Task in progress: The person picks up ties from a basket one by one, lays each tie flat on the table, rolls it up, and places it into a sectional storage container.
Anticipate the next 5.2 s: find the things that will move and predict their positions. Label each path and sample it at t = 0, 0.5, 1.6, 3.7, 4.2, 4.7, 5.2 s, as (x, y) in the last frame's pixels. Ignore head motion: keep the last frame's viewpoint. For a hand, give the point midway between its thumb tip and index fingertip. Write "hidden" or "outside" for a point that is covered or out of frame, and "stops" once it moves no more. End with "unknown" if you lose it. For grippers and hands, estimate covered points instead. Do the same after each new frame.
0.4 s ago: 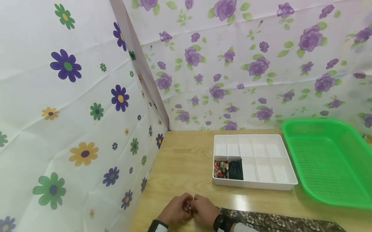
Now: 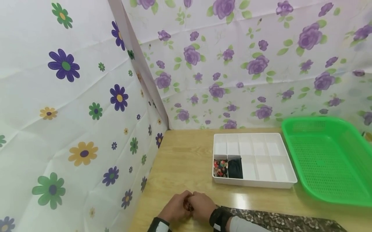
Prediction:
brown floral patterned tie: (188, 206) (188, 204) (189, 205) (193, 204) (195, 206) (196, 206) (197, 208)
left hand: (191, 203) (190, 202) (192, 204) (197, 200) (198, 203) stops

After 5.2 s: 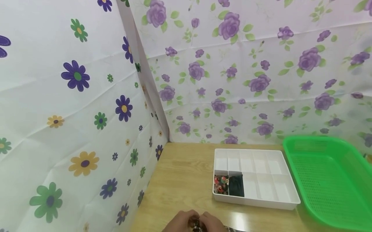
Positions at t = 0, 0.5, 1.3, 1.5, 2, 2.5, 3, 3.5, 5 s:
brown floral patterned tie: (196, 225) (197, 225) (201, 226) (201, 227) (200, 226) (199, 228) (202, 228) (204, 228) (206, 229)
left hand: (199, 222) (199, 222) (200, 224) (200, 224) (202, 224) (203, 225) (202, 224) (204, 224) (207, 225)

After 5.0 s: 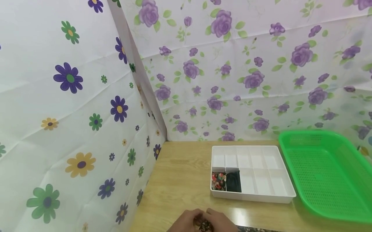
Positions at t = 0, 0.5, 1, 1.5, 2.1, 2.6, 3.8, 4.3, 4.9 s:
right hand: (197, 223) (197, 225) (201, 223) (209, 225) (206, 225) stops

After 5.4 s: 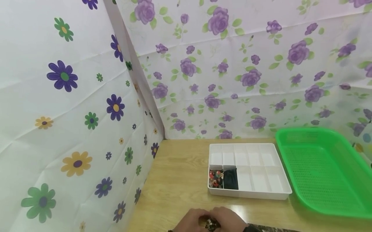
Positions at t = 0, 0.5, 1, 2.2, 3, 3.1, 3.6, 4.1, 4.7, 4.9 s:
right hand: (207, 223) (205, 222) (207, 223) (205, 223) (208, 223) (210, 224) (209, 222) (211, 223) (212, 224) (216, 224)

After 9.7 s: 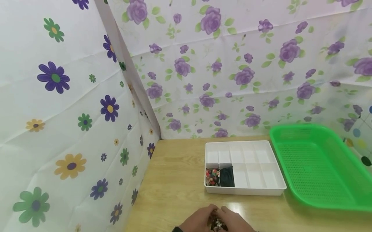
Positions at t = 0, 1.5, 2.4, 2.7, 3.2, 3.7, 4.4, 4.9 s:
right hand: (212, 220) (215, 219) (219, 222) (217, 218) (218, 220) (224, 221) (222, 222) (218, 219)

